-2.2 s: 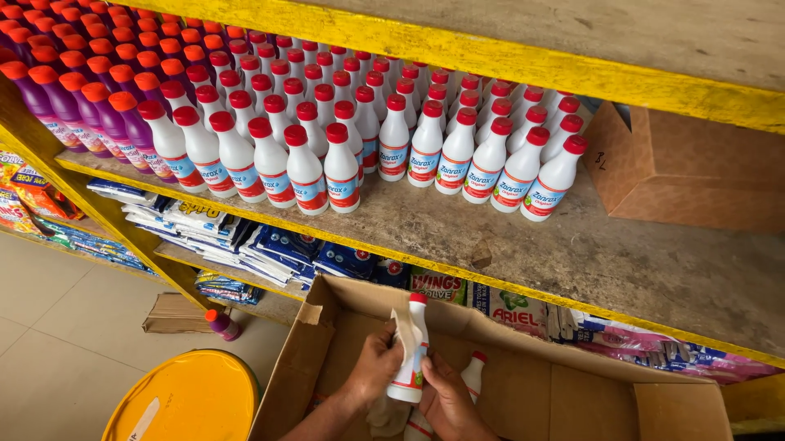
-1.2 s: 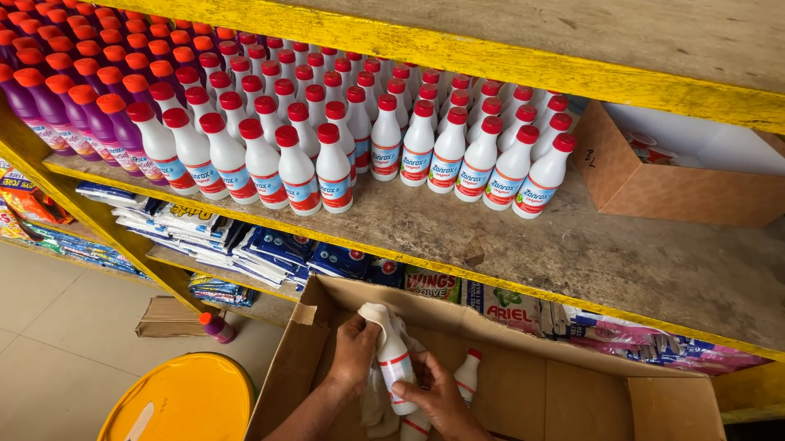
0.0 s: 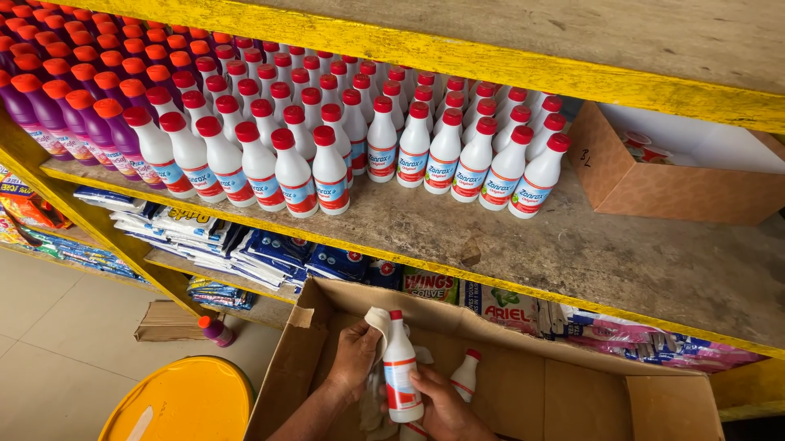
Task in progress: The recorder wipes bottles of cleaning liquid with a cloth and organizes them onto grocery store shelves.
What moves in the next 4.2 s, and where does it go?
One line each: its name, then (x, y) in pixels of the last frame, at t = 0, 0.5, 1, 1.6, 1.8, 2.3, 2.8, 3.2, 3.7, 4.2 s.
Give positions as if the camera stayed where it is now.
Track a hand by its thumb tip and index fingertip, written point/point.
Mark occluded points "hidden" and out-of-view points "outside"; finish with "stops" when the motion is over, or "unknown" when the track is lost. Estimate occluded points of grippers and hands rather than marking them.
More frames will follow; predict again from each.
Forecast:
small white bleach bottle with red cap: (401, 371) (397, 378) (426, 349) (421, 344) (419, 344) (422, 348) (422, 349) (422, 349) (426, 344) (415, 352)
off-white wiping cloth: (375, 367) (372, 370) (400, 372) (398, 363) (393, 362) (394, 362) (394, 364) (401, 359) (407, 363) (391, 358)
left hand: (382, 327)/(394, 327) (377, 324)/(390, 328) (412, 366)/(418, 357) (414, 356)/(412, 342) (408, 352)/(410, 338) (402, 347)/(409, 339) (401, 353)/(406, 348) (410, 358)/(413, 344) (414, 370)/(413, 338) (400, 345)/(408, 333)
right hand: (412, 376)/(393, 368) (401, 384)/(395, 367) (422, 370)/(428, 346) (436, 354)/(421, 347) (435, 357)/(423, 351) (435, 352)/(420, 342) (431, 357)/(428, 341) (431, 359)/(425, 345) (435, 355)/(427, 344) (434, 358)/(419, 349)

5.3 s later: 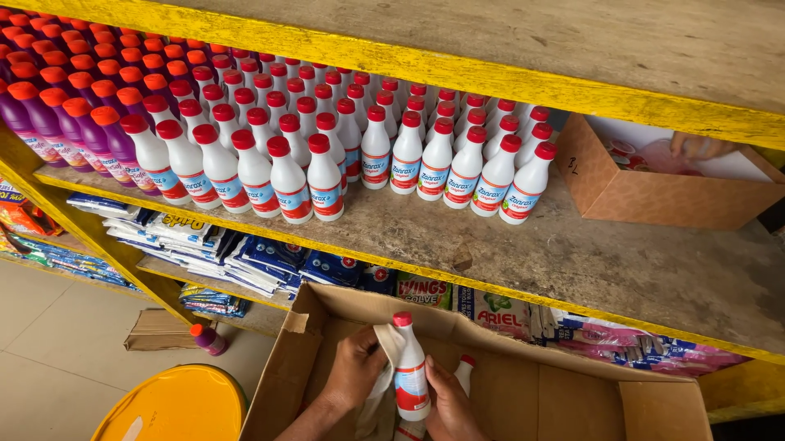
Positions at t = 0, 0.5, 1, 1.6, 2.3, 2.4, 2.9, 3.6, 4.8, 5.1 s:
small white bleach bottle with red cap: (410, 370) (404, 367) (404, 369) (401, 373) (400, 379) (401, 381) (398, 382) (401, 383) (401, 377) (407, 379)
right hand: (428, 363)/(408, 360) (415, 379)/(411, 365) (424, 371)/(407, 364) (411, 383)/(404, 368) (414, 382)/(401, 365) (417, 383)/(399, 370) (414, 384)/(397, 368) (420, 379)/(404, 366) (420, 373)/(409, 371) (429, 368)/(403, 366)

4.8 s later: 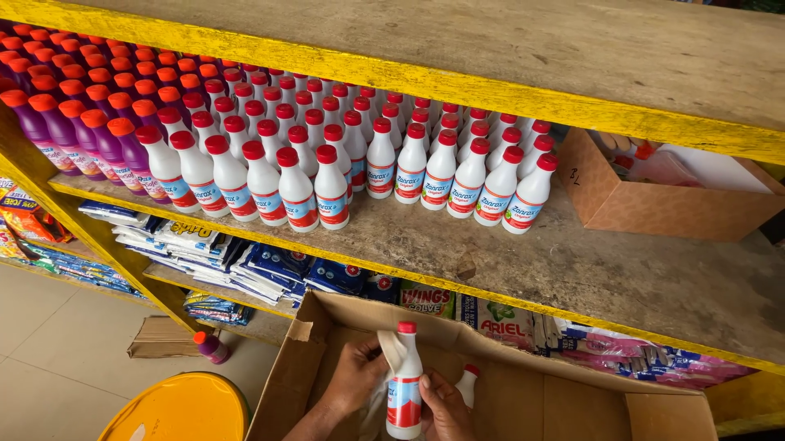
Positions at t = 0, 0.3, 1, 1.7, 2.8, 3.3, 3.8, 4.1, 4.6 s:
small white bleach bottle with red cap: (405, 385) (410, 387) (406, 384) (425, 361) (412, 376) (426, 359) (423, 360) (427, 362) (422, 355)
off-white wiping cloth: (388, 366) (385, 371) (393, 368) (407, 379) (398, 418) (396, 381) (401, 346) (404, 347) (402, 374)
left hand: (401, 360)/(407, 352) (398, 358)/(404, 352) (399, 364)/(409, 367) (416, 372)/(412, 344) (391, 352)/(415, 371) (401, 353)/(409, 364) (409, 358)/(417, 358) (414, 360)/(421, 353) (412, 356)/(417, 348)
right hand: (424, 381)/(412, 379) (432, 375)/(407, 374) (414, 392)/(408, 378) (424, 388)/(426, 364) (420, 395)/(418, 362) (417, 388)/(422, 360) stops

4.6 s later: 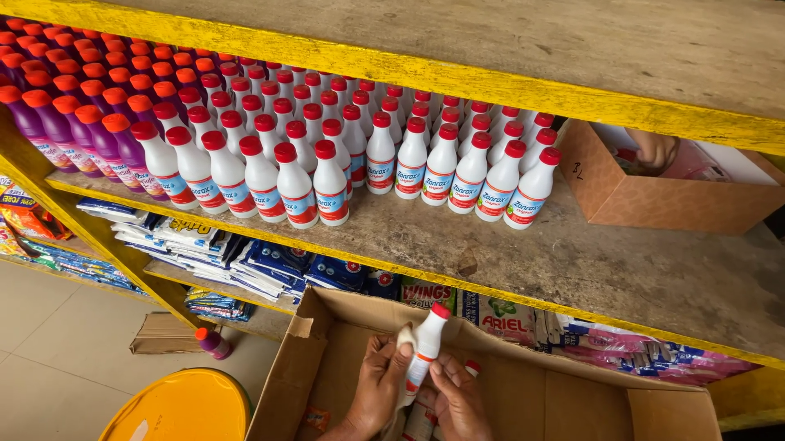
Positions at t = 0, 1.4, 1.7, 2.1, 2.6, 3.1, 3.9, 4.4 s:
small white bleach bottle with red cap: (423, 350) (444, 339) (436, 275) (388, 201) (376, 179) (373, 176) stops
off-white wiping cloth: (402, 374) (355, 385) (355, 385) (355, 385) (355, 385) (355, 385) (361, 390) (387, 368)
small white bleach bottle with red cap: (470, 372) (470, 372) (470, 372) (470, 372) (470, 372) (470, 372) (454, 408) (457, 400)
left hand: (413, 353)/(418, 343) (412, 360)/(429, 332) (397, 308)/(414, 278) (372, 236)/(370, 206) (376, 221)/(367, 191) (376, 223)/(368, 194) (373, 412)/(386, 360) (386, 361)/(387, 340)
right hand: (434, 372)/(427, 358) (443, 364)/(448, 336) (435, 308)/(442, 276) (389, 226)/(397, 194) (380, 222)/(388, 182) (381, 225)/(390, 183) (450, 396)/(465, 378) (455, 414)/(452, 372)

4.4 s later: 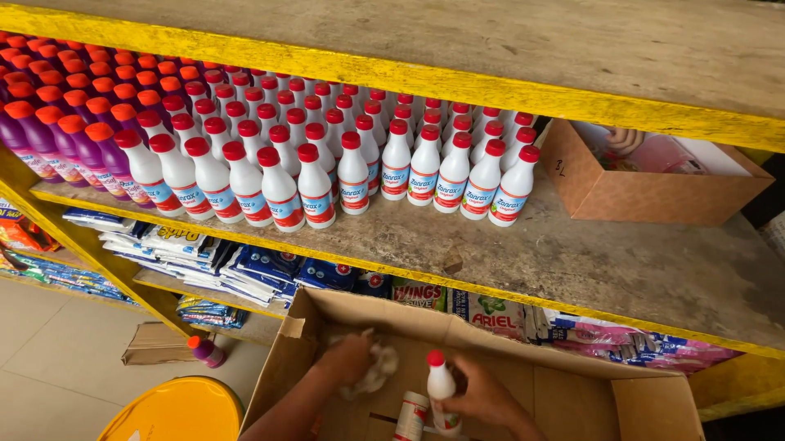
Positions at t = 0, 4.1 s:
off-white wiping cloth: (372, 365) (441, 341)
small white bleach bottle with red cap: (443, 394) (419, 333)
left hand: (373, 359)/(374, 339) (436, 335)/(431, 334)
right hand: (442, 408)/(439, 367) (432, 369)/(424, 355)

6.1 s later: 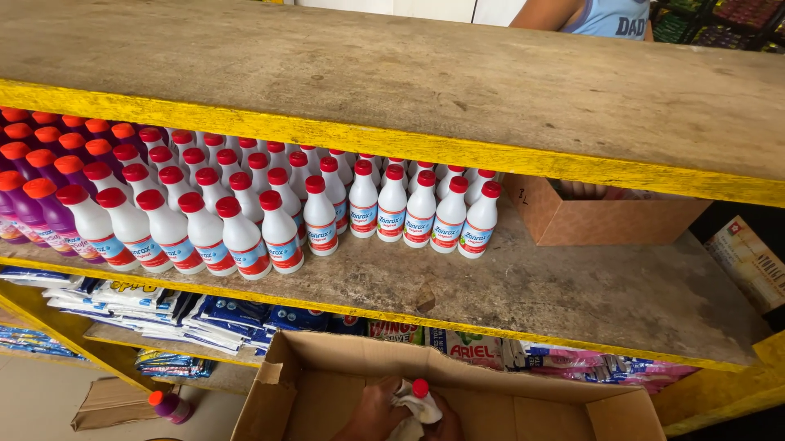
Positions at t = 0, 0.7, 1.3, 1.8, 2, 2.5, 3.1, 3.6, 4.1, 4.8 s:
small white bleach bottle with red cap: (422, 404) (424, 390) (423, 390) (426, 390) (428, 392) (431, 383) (443, 394) (450, 396) (439, 397) (438, 397)
left hand: (411, 410)/(408, 395) (408, 395)/(409, 381) (412, 409)/(416, 388) (403, 411)/(412, 393) (410, 411)/(413, 396) (409, 397)/(412, 380) (423, 389)/(429, 380) (426, 380)/(431, 376) (427, 390)/(426, 367) (431, 397)/(426, 359)
right hand: (416, 424)/(421, 388) (414, 425)/(423, 385) (427, 413)/(427, 389) (426, 417)/(421, 387) (425, 416)/(427, 381) (442, 381)/(424, 368) (464, 392)/(432, 386) (474, 385)/(434, 382) (459, 404)/(437, 394) (458, 414)/(442, 394)

